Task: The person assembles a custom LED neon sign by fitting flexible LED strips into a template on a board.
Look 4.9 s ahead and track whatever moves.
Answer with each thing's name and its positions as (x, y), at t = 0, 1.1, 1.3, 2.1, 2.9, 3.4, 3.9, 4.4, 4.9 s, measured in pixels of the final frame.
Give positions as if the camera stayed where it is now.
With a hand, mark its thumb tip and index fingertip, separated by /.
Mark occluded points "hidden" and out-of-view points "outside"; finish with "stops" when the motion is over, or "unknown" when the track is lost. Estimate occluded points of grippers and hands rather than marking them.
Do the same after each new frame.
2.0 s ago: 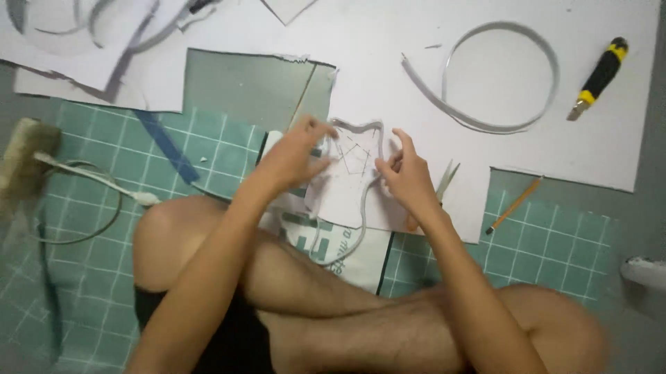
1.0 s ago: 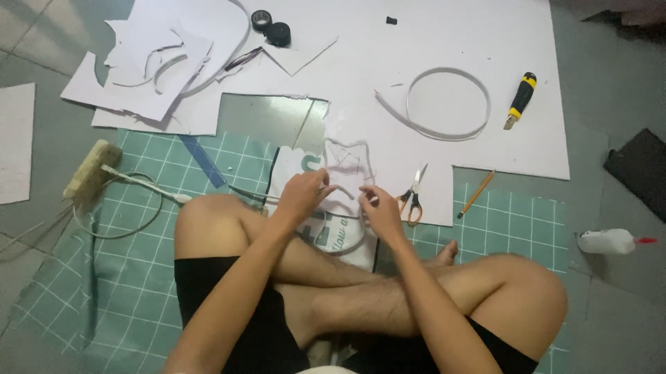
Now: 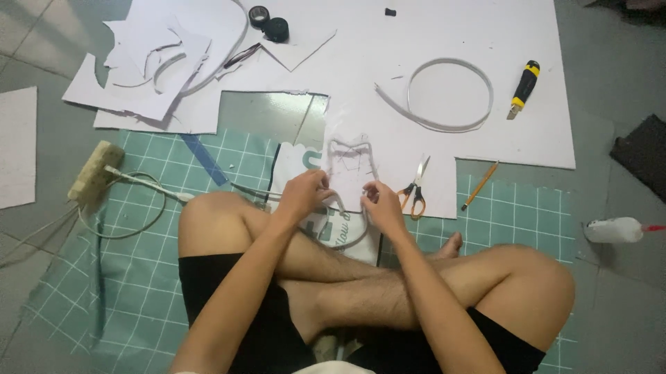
left hand: (329, 193)/(324, 187) (333, 184)/(323, 180) (331, 185)/(325, 176) (326, 183)/(323, 162) (328, 181)/(323, 161) (330, 182)/(325, 161) (328, 181)/(323, 159) (326, 181)/(324, 165) (336, 193)/(340, 170)
right hand: (363, 200)/(364, 192) (357, 189)/(357, 188) (358, 189)/(359, 188) (355, 191)/(358, 189) (356, 192)/(359, 191) (357, 192)/(360, 191) (355, 192)/(361, 190) (353, 195)/(378, 174) (355, 198)/(382, 170)

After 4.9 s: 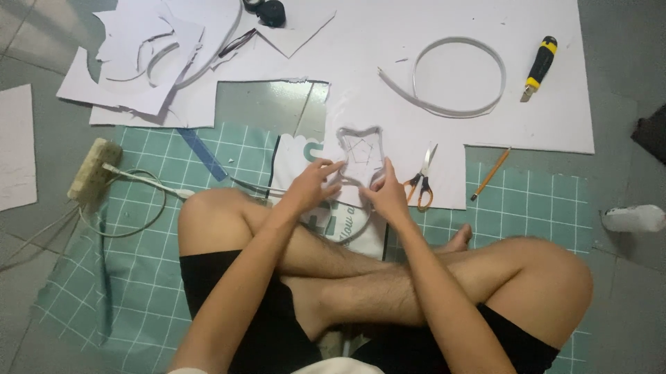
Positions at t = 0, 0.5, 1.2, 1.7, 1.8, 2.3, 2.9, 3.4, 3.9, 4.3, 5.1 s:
white star-shaped LED strip: (359, 161) (362, 163) (364, 166) (363, 163) (364, 164) (358, 151) (362, 160) (360, 156) (364, 155) (372, 168) (377, 191)
left hand: (339, 187)/(343, 163) (344, 180)/(348, 162) (348, 184)/(348, 165) (350, 178)/(340, 161) (350, 183)/(342, 172) (342, 150)/(338, 149) (358, 177)/(346, 150) (358, 172)/(345, 172) (352, 173)/(340, 168) (346, 190)/(341, 177) (365, 209)/(354, 199)
right hand: (359, 191)/(386, 161) (356, 187)/(384, 164) (381, 174)/(389, 167) (387, 172)/(395, 158) (387, 172)/(392, 163) (372, 162)/(377, 162) (375, 171)/(384, 168) (373, 170)/(380, 166) (381, 169)/(387, 163) (391, 190)/(397, 182) (398, 199)/(397, 201)

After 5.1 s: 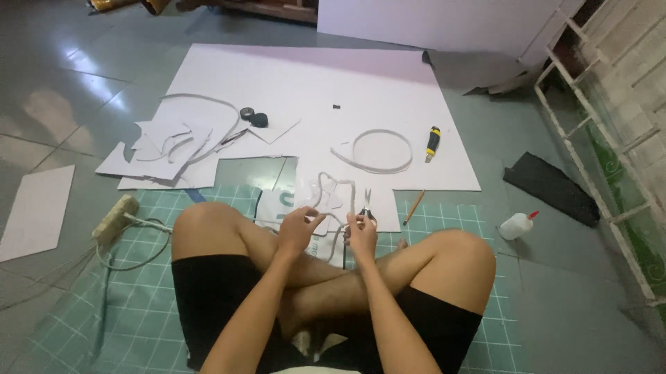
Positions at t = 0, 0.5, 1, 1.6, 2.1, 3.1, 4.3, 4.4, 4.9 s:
white star-shaped LED strip: (333, 208) (346, 187) (359, 169) (323, 187) (328, 187) (346, 190) (314, 193) (317, 193) (333, 205)
left hand: (324, 217)/(317, 215) (329, 202)/(327, 187) (345, 194)/(335, 169) (306, 203)/(300, 188) (308, 202)/(309, 195) (314, 203)/(312, 196) (312, 212)/(305, 208) (313, 212)/(305, 207) (311, 218)/(311, 211)
right hand: (349, 213)/(351, 220) (347, 201)/(353, 203) (349, 198)/(355, 198) (321, 217)/(335, 208) (326, 211)/(339, 205) (358, 201)/(381, 185) (331, 217)/(332, 215) (332, 218)/(333, 215) (351, 207)/(356, 206)

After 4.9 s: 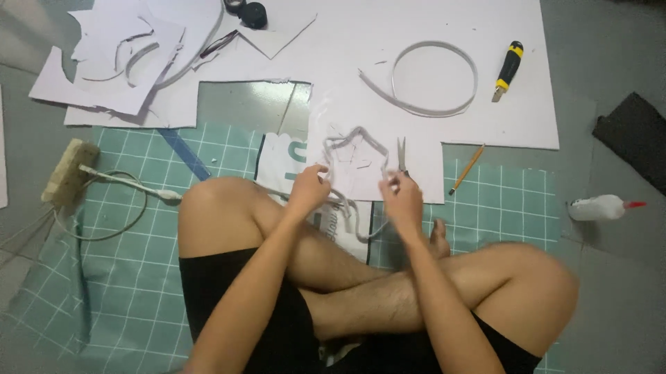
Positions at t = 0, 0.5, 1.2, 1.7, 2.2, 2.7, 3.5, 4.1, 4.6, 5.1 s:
white star-shaped LED strip: (356, 169) (341, 163) (338, 164) (354, 171) (357, 167) (351, 179) (351, 173) (353, 166) (353, 164) (353, 169)
left hand: (324, 182)/(324, 170) (319, 180)/(316, 168) (325, 178)/(321, 170) (322, 173)/(329, 163) (331, 166)/(339, 150) (326, 173)/(322, 153) (323, 159)/(317, 159) (327, 147)/(321, 148) (327, 163)/(325, 156) (336, 168)/(340, 158)
right hand: (383, 179)/(388, 174) (365, 181)/(367, 172) (353, 176)/(357, 174) (360, 187)/(374, 171) (364, 189)/(362, 191) (369, 194)/(369, 194) (372, 191)/(371, 191) (364, 184)/(370, 183) (356, 183)/(362, 182) (350, 191)/(349, 192)

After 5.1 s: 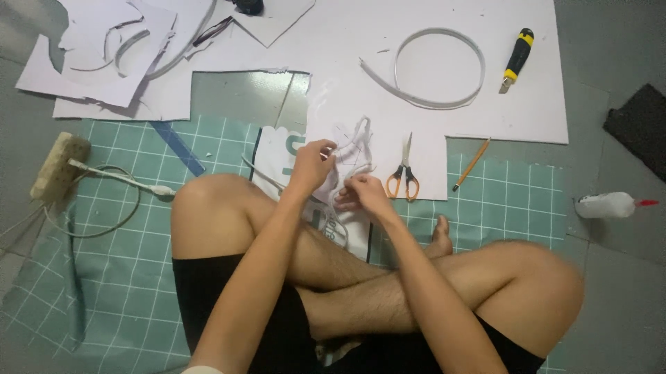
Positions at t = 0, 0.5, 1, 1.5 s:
left hand: (332, 158)/(336, 148) (312, 152)/(314, 143) (326, 164)/(321, 162) (328, 169)/(324, 139)
right hand: (346, 182)/(346, 183) (351, 185)/(355, 182) (363, 171)/(366, 172) (364, 172)/(369, 162)

